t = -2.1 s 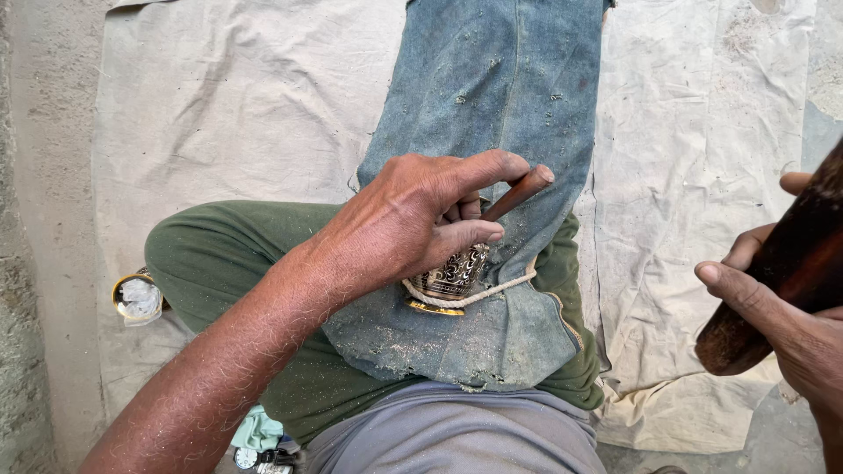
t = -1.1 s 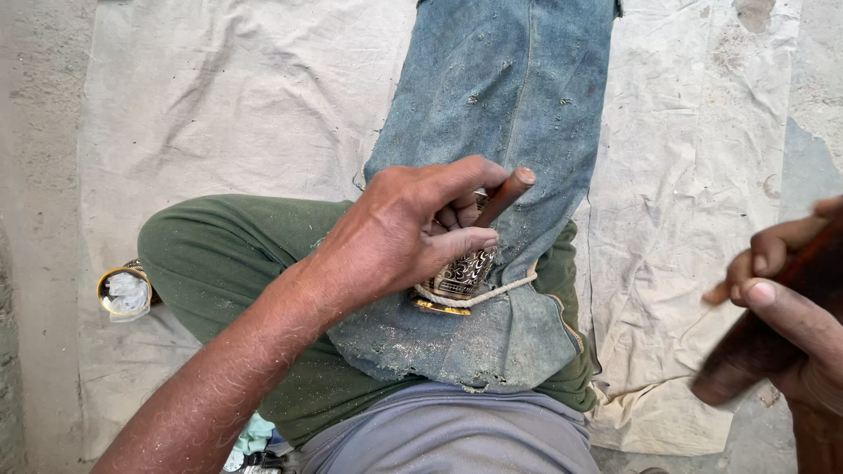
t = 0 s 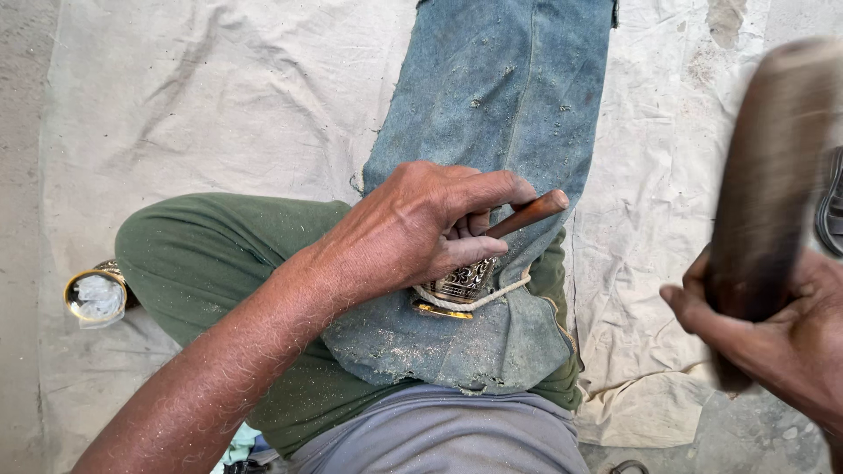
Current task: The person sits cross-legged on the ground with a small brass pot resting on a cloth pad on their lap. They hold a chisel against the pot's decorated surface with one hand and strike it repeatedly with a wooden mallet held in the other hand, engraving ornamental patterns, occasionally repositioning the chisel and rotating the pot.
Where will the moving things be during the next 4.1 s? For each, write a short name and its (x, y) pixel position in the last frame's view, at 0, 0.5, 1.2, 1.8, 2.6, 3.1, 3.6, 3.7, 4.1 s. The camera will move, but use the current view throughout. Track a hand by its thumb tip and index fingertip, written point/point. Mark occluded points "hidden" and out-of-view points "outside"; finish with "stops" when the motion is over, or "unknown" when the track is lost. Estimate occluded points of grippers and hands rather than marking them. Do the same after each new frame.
wooden-handled chisel: (522, 217) (519, 216) (488, 180) (475, 203) (488, 211) (480, 214) (504, 193) (517, 204) (504, 196)
dark wooden mallet: (767, 204) (655, 242) (733, 223) (689, 165) (660, 187) (693, 177) (815, 140) (816, 191) (825, 212)
left hand: (501, 258)/(533, 192) (501, 257)/(536, 187) (487, 229)/(501, 144) (482, 243)/(474, 176) (490, 247)/(486, 181) (485, 245)/(491, 185) (500, 235)/(512, 172) (505, 244)/(530, 182) (490, 238)/(507, 179)
right hand: (667, 305)/(692, 296) (659, 312)/(684, 298) (665, 286)/(690, 265) (721, 236)/(736, 199) (728, 237)/(732, 212) (735, 251)/(754, 207) (728, 248)/(757, 200) (718, 231)/(759, 189) (700, 228)/(740, 181)

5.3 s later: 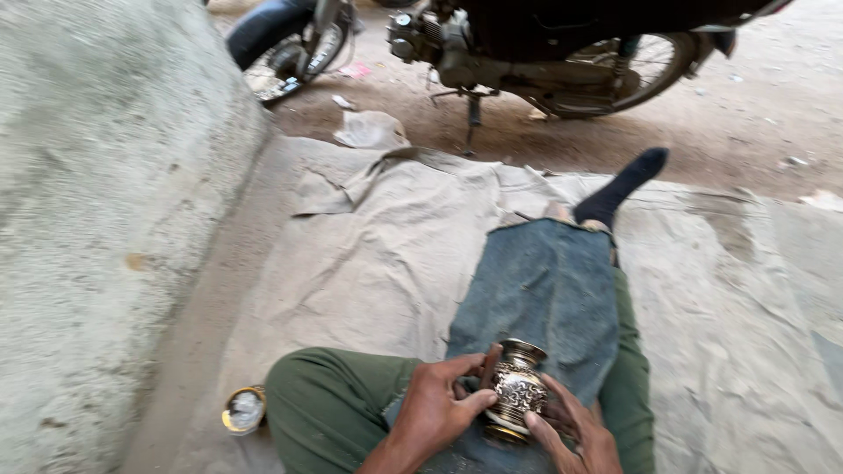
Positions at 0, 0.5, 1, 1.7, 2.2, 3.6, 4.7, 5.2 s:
wooden-handled chisel: (490, 366) (372, 384) (513, 366) (553, 364) (560, 372) (572, 378) stops
dark wooden mallet: (564, 428) outside outside (730, 347) (722, 406) (818, 380) (747, 401) outside
left hand: (489, 398)/(490, 359) (373, 408)/(375, 377) (520, 397)/(512, 354) (551, 401)/(564, 348) (551, 409)/(580, 351) (564, 411)/(589, 354) stops
right hand: (530, 408)/(547, 368) outside/(617, 461) outside (717, 454)/(722, 423) outside/(763, 434) (805, 469)/(792, 428) (778, 447)/(771, 411) (803, 438)/(804, 410)

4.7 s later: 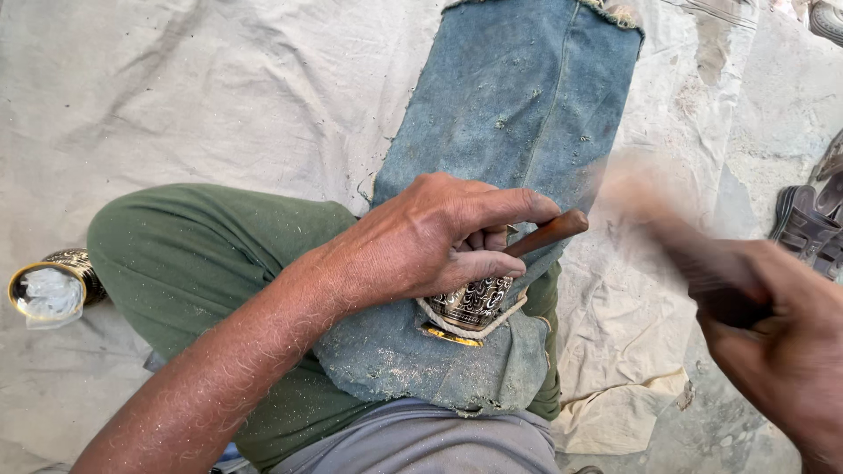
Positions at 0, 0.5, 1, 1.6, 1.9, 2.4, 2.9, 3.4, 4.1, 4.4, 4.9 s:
wooden-handled chisel: (537, 238) (538, 237) (542, 236) (535, 238) (533, 234) (532, 236) (525, 232) (531, 232) (523, 227) (528, 225) (519, 224)
dark wooden mallet: (685, 248) (807, 225) (672, 237) (680, 217) (770, 161) (671, 223) (837, 226) (837, 218) (757, 198) outside (714, 228)
left hand: (520, 280)/(564, 206) (516, 280)/(565, 210) (521, 280)/(565, 208) (519, 280)/(561, 207) (523, 276)/(569, 201) (518, 279)/(562, 210) (510, 272)/(552, 199) (515, 277)/(553, 208) (511, 274)/(541, 206) (517, 268)/(553, 190) (510, 270)/(536, 200)
right hand: (694, 289)/(705, 259) (718, 281)/(733, 257) (703, 281)/(717, 262) (707, 269)/(722, 258) (704, 271)/(712, 253) (704, 271)/(722, 241) (749, 272)/(774, 249) (744, 295)/(745, 254) (739, 269)/(748, 239) (748, 262)/(767, 266) (751, 273)/(756, 241)

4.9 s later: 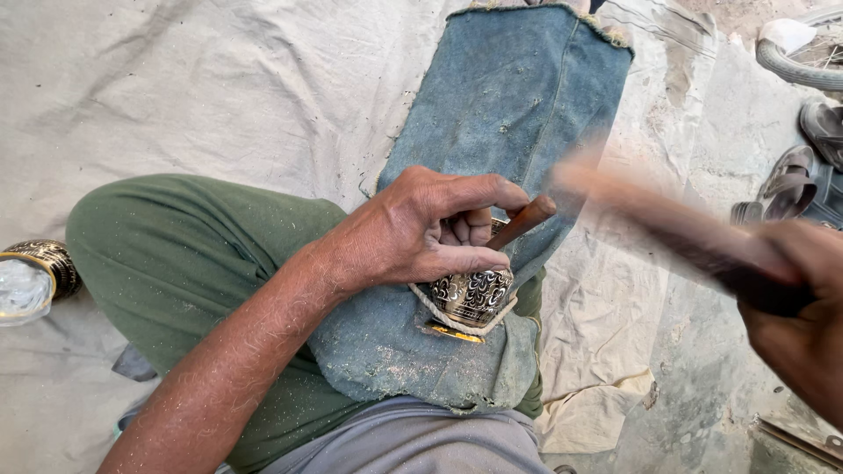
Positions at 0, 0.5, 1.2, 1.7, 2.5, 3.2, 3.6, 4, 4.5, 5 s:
wooden-handled chisel: (515, 226) (519, 227) (518, 232) (529, 220) (463, 264) (450, 256) (456, 254) (453, 246) (454, 249) (449, 243)
dark wooden mallet: (685, 237) (716, 209) (679, 241) (762, 264) (514, 271) (704, 246) (589, 254) (599, 212) (589, 248) (580, 205)
left hand: (504, 271)/(532, 204) (511, 274)/(547, 205) (506, 273)/(549, 212) (516, 263)/(545, 195) (443, 289)/(463, 243) (469, 273)/(462, 224) (461, 273)/(463, 225) (461, 268)/(460, 223) (460, 269)/(459, 222) (458, 268)/(453, 229)
right hand: (716, 278)/(721, 249) (721, 269)/(731, 256) (728, 272)/(750, 239) (678, 278)/(712, 254) (480, 336)/(478, 291) (602, 333)/(623, 301) (632, 297)/(616, 239) (639, 301)/(638, 241) (631, 291)/(630, 230) (597, 285)/(610, 237)

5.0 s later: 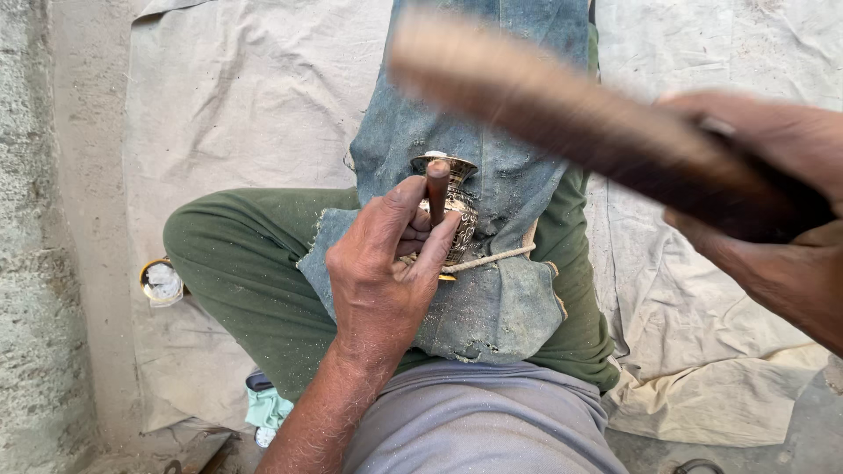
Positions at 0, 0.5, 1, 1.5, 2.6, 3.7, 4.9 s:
wooden-handled chisel: (436, 198) (438, 200) (437, 207) (442, 204) (460, 209) (460, 199) (495, 211)
dark wooden mallet: (613, 132) (638, 105) (600, 194) (640, 109) (508, 157) (730, 134) (777, 176)
left hand: (454, 221)/(433, 182) (453, 222)/(432, 179) (452, 223)/(431, 175) (457, 222)/(438, 177) (464, 235)/(457, 181) (471, 224)/(461, 170) (481, 241)/(498, 188)
right hand: (655, 221)/(663, 160) (668, 224)/(679, 121) (676, 240)/(660, 139) (649, 219)/(654, 121) (585, 213)/(581, 114) (674, 289)/(725, 165) (693, 248)/(698, 231)

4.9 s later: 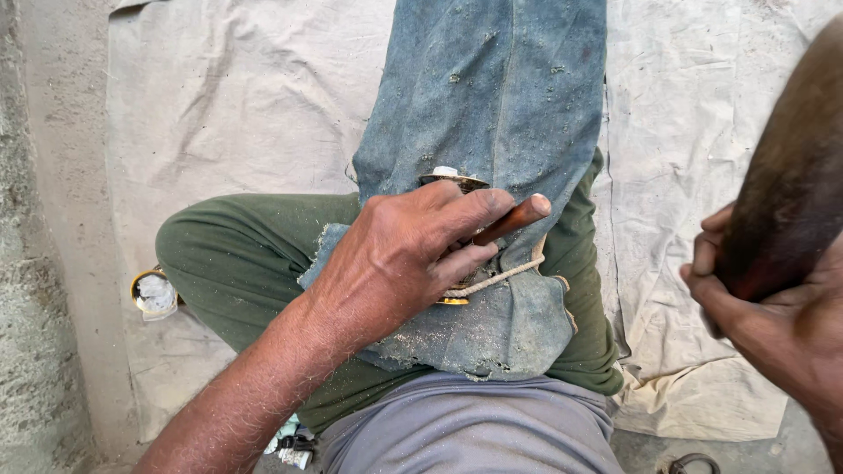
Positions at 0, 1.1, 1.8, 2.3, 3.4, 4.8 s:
wooden-handled chisel: (504, 225) (513, 228) (517, 224) (515, 222) (511, 219) (486, 231)
dark wooden mallet: (788, 184) (677, 237) (780, 194) (820, 203) (808, 262) (716, 212)
left hand: (490, 254)/(509, 201) (495, 257)/(518, 202) (496, 257)/(525, 199) (495, 255)/(529, 194) (498, 259)/(524, 196) (483, 259)/(506, 208)
right hand: (701, 255)/(705, 237) (705, 275)/(727, 250) (700, 273)/(706, 250) (714, 272)/(723, 244) (704, 281)/(729, 247) (717, 285)/(733, 247)

